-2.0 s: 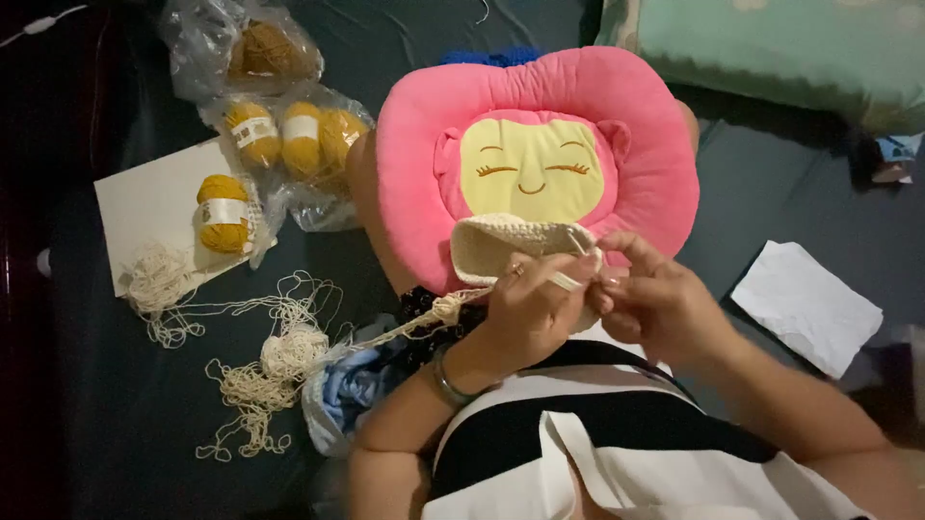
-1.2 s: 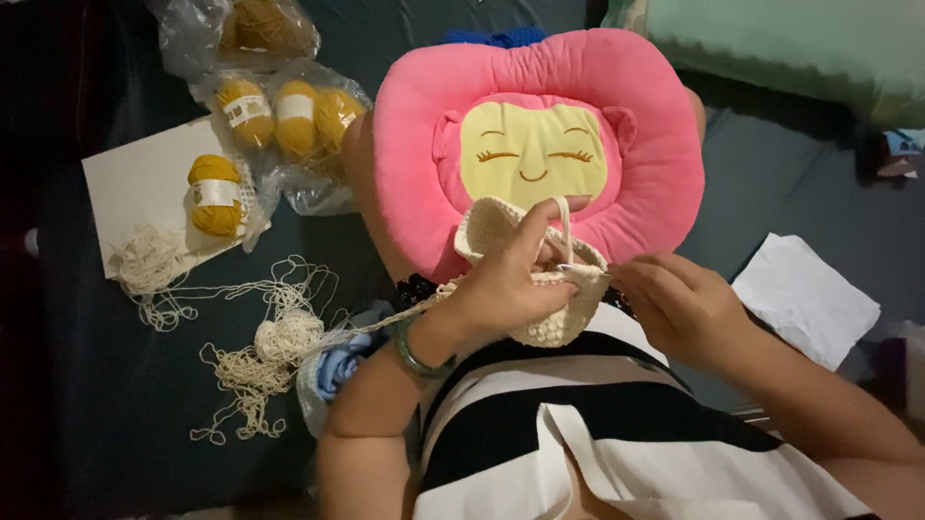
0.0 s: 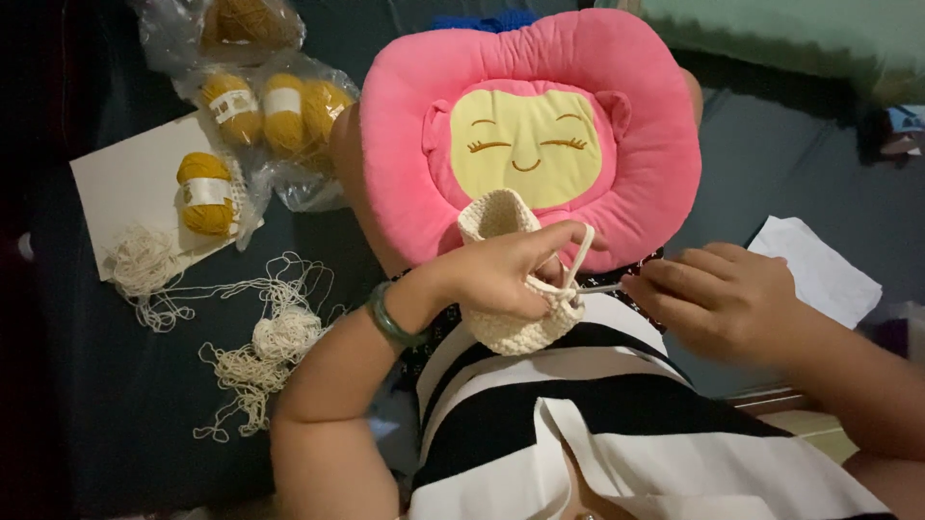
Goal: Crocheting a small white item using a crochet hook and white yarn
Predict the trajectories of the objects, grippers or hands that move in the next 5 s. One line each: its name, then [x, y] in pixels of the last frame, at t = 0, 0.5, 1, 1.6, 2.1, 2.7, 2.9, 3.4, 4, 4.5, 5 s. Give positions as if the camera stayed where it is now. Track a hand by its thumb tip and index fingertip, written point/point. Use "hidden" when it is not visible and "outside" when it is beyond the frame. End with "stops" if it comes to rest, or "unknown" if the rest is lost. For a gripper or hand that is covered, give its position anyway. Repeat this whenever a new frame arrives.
white crocheted piece: [520, 296] [540, 303] [543, 272] [503, 166] [510, 178] [523, 214] [519, 208] [510, 199] [540, 254] [521, 264] [516, 259]
crochet hook: [613, 287] [595, 268] [576, 231] [557, 211] [582, 218] [588, 231] [587, 241] [582, 238] [604, 246] [597, 256] [597, 271]
tangled white yarn strands: [581, 253] [585, 235] [541, 201] [412, 245] [435, 248] [417, 251] [415, 250] [438, 275] [414, 298] [573, 220] [580, 238]
left hand: [543, 308]/[609, 253] [571, 298]/[599, 253] [540, 255]/[553, 184] [540, 228]/[542, 189] [574, 223]/[565, 191] [559, 246]/[565, 166] [557, 248]/[580, 178] [576, 245]/[580, 202] [575, 265]/[559, 170] [555, 277]/[597, 211] [548, 295]/[594, 250]
right hand: [630, 298]/[631, 287] [627, 280]/[584, 263] [622, 245]/[588, 227] [632, 238]/[574, 217] [604, 226]/[590, 205] [631, 243]/[583, 230] [630, 252]/[606, 252] [592, 250]/[581, 218] [615, 250]/[614, 236] [629, 263]/[613, 260] [619, 273]/[613, 268]

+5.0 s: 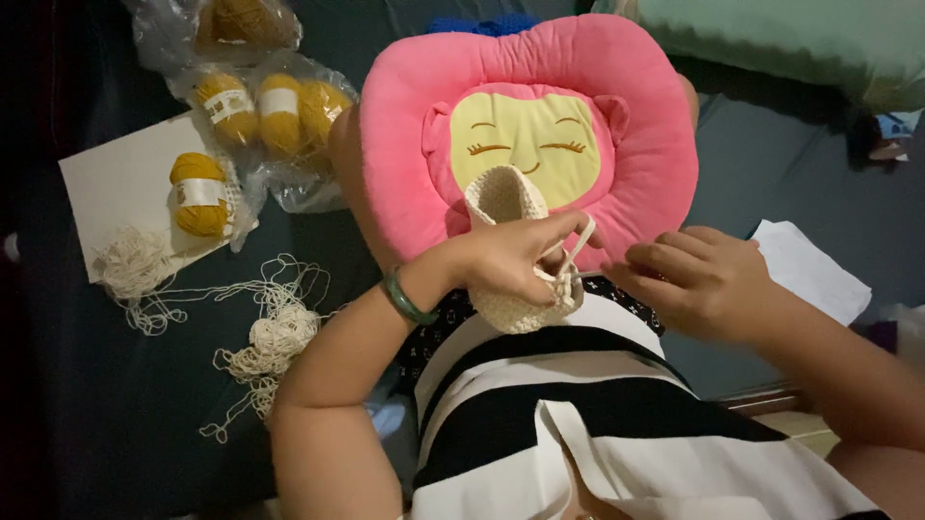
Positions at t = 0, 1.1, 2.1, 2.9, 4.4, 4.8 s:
white crocheted piece: [517, 260] [533, 273] [539, 268] stops
crochet hook: [598, 273] [580, 253] [575, 257] [575, 254] [597, 238] [598, 237]
tangled white yarn strands: [581, 240] [582, 218] [498, 237] [512, 235] [566, 220] [557, 219]
left hand: [549, 296]/[595, 252] [557, 281]/[583, 227] [512, 261]/[509, 177] [516, 269]/[520, 243] [559, 264]/[586, 222] [548, 261]/[559, 226]
right hand: [620, 274]/[614, 270] [607, 264]/[571, 243] [601, 263]/[569, 247] [596, 259]/[560, 241] [625, 241]/[584, 231] [625, 243]/[586, 231]

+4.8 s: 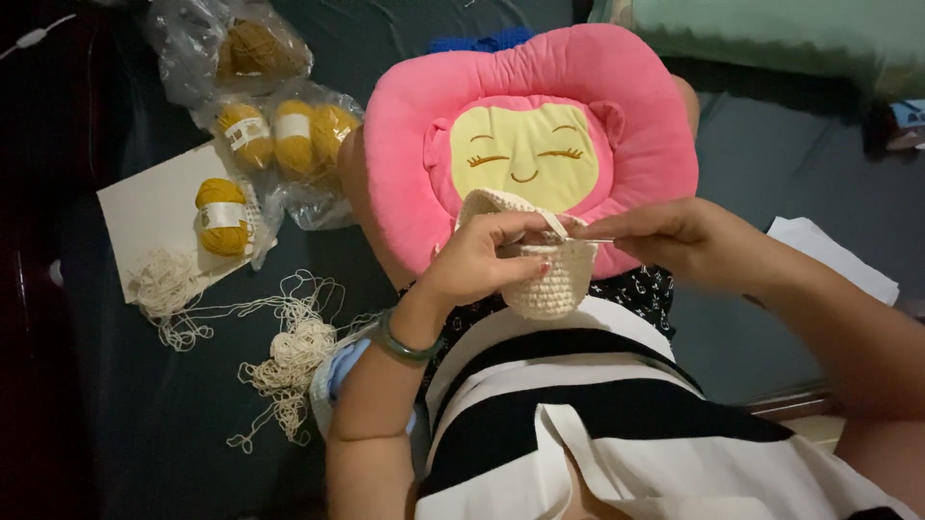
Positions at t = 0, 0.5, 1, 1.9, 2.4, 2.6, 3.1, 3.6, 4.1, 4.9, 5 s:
white crocheted piece: [542, 269] [536, 234] [523, 214] [539, 254] [530, 232] [526, 234] [536, 248] [526, 235] [534, 249] [500, 197] [496, 194]
crochet hook: [593, 240] [570, 256] [602, 234] [562, 269] [598, 250] [587, 254] [591, 261] [600, 277] [589, 264] [552, 233] [557, 228]
tangled white yarn strands: [552, 224] [449, 273] [469, 285] [462, 290] [458, 293] [452, 298] [449, 283] [453, 264] [445, 284] [427, 283] [434, 279]
left hand: [544, 265]/[555, 231] [562, 265]/[576, 241] [598, 240]/[570, 205] [562, 290]/[579, 262] [578, 266]/[565, 211] [593, 270]/[582, 243] [564, 281]/[561, 265] [549, 297]/[537, 282] [583, 279]/[534, 273] [542, 244]/[566, 206] [544, 241]/[567, 212]
right hand: [620, 244]/[581, 234] [671, 282]/[590, 257] [615, 240]/[603, 221] [613, 274]/[575, 260] [607, 258]/[584, 233] [597, 264]/[587, 241] [629, 268]/[605, 264] [623, 292]/[619, 277] [611, 276]/[577, 258] [638, 260]/[567, 235] [630, 256]/[572, 234]

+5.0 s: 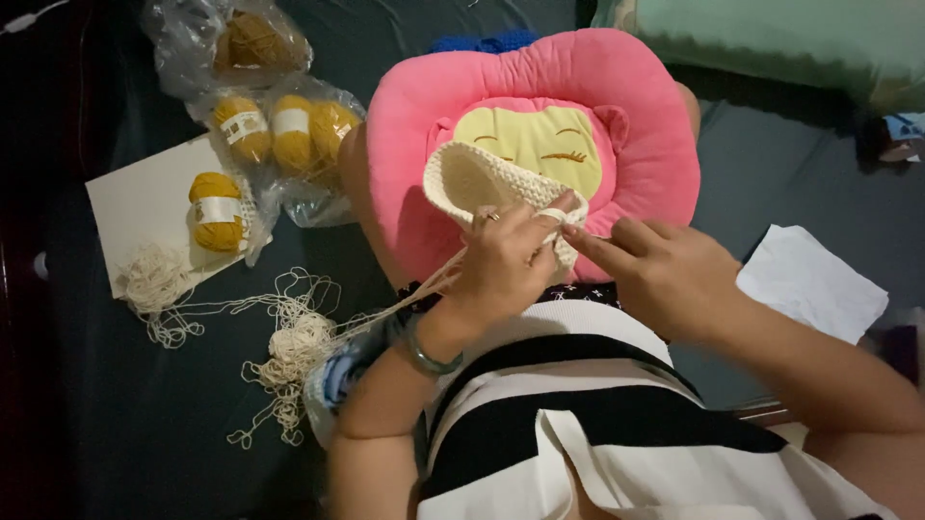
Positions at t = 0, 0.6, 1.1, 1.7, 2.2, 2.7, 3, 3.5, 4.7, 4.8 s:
white crocheted piece: [500, 196] [513, 228] [518, 220] [511, 225] [513, 222] [515, 245] [521, 247] [526, 236] [545, 234] [545, 235]
crochet hook: [561, 231] [556, 239] [589, 251] [569, 253] [578, 255] [584, 255] [588, 259] [606, 273] [598, 210] [597, 206]
tangled white yarn strands: [437, 280] [422, 293] [409, 303] [400, 307] [425, 304] [413, 310] [404, 307] [372, 315] [455, 263] [431, 270]
left hand: [547, 244]/[571, 216] [552, 252]/[556, 217] [554, 262]/[558, 252] [541, 271]/[553, 264] [542, 270]/[565, 213] [555, 270]/[560, 241] [557, 283]/[549, 265] [552, 286]/[545, 289] [298, 302]/[284, 301] [271, 313]/[257, 307]
right hand: [632, 261]/[576, 237] [619, 254]/[570, 242] [624, 271]/[575, 251] [611, 272]/[573, 253] [593, 265]/[564, 237] [598, 260]/[587, 247] [620, 260]/[597, 264] [630, 280]/[622, 279] [631, 227]/[610, 204] [639, 221]/[610, 198]

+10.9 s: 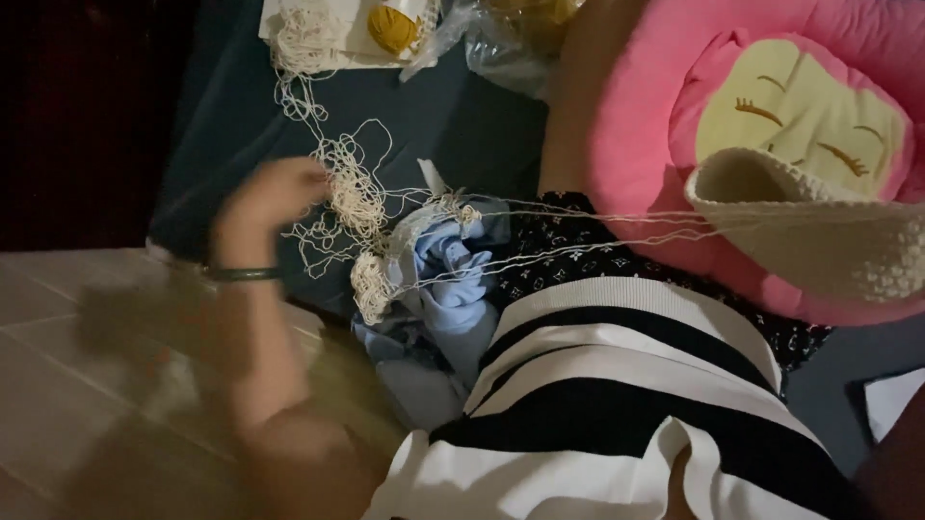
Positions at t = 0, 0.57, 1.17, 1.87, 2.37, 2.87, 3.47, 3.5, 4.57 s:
white crocheted piece: hidden [791, 245] [743, 222] [749, 226] [747, 225] [744, 222] [738, 224] [738, 225] [750, 226]
crochet hook: hidden hidden [797, 256] [805, 264] [808, 256] [810, 252] [795, 261] [795, 261] [829, 253]
tangled white yarn strands: [462, 215] [498, 205] [739, 277] [743, 286] [742, 286] [744, 270] [733, 282] [732, 283] [685, 290]
left hand: [327, 188]/[331, 190] [497, 201]/[507, 190] [732, 277]/[736, 271] [722, 280]/[708, 273] [718, 295]/[712, 291] [726, 262]/[735, 253] [701, 275]/[728, 252] [694, 271]/[722, 251] [604, 289]/[615, 274]

